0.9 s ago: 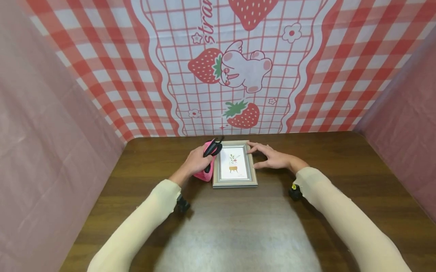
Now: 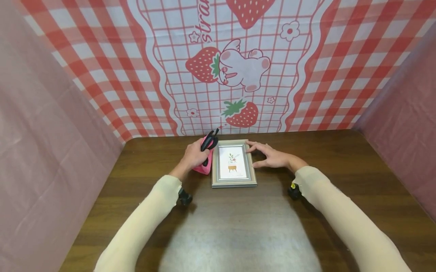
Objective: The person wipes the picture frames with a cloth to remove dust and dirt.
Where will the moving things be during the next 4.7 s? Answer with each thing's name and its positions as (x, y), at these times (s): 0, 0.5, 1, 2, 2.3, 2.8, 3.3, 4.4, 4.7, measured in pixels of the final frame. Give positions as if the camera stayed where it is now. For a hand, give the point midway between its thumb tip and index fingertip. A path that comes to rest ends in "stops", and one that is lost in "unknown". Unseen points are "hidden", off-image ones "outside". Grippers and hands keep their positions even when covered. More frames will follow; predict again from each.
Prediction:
pink cloth with black trim: (205, 155) (203, 157) (200, 161) (209, 175) (210, 181) (210, 181) (213, 181) (238, 181) (238, 181)
left hand: (213, 146) (209, 149) (204, 155) (214, 179) (217, 188) (218, 188) (224, 188) (253, 190) (252, 189)

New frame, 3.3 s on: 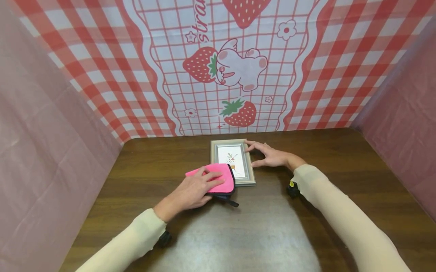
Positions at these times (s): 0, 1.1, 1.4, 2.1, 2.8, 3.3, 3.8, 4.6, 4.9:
pink cloth with black trim: (212, 181) (237, 181) (237, 181) (226, 182) (213, 182) (220, 183) (235, 182) (235, 182) (228, 182)
left hand: (223, 188) (252, 189) (251, 188) (239, 189) (223, 189) (233, 190) (249, 189) (249, 189) (242, 189)

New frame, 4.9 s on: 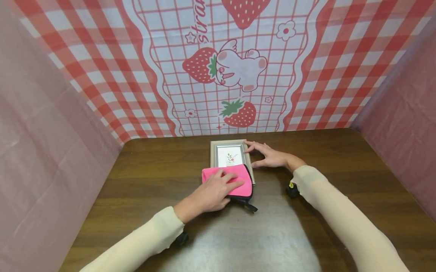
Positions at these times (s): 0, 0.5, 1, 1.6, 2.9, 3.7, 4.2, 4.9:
pink cloth with black trim: (228, 183) (214, 184) (213, 185) (213, 187) (216, 188) (224, 188) (233, 188) (237, 189)
left hand: (241, 190) (225, 189) (225, 194) (225, 184) (228, 183) (235, 183) (244, 182) (246, 183)

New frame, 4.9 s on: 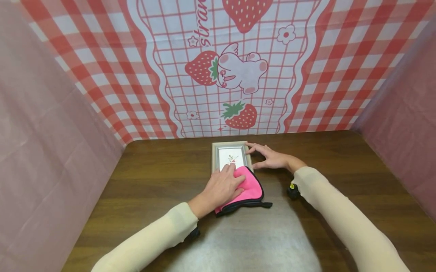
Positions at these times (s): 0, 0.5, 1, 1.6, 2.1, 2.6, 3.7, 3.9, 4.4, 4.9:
pink cloth with black trim: (238, 190) (238, 190) (228, 192) (219, 192) (222, 191) (237, 190) (230, 192) (223, 192) (219, 192) (206, 182)
left hand: (247, 184) (247, 184) (238, 184) (229, 185) (233, 185) (247, 184) (240, 184) (233, 185) (230, 185) (215, 173)

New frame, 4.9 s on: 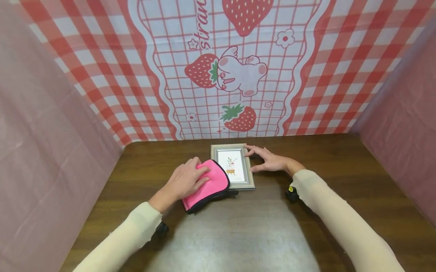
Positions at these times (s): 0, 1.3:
pink cloth with black trim: (204, 184) (183, 178)
left hand: (214, 175) (194, 167)

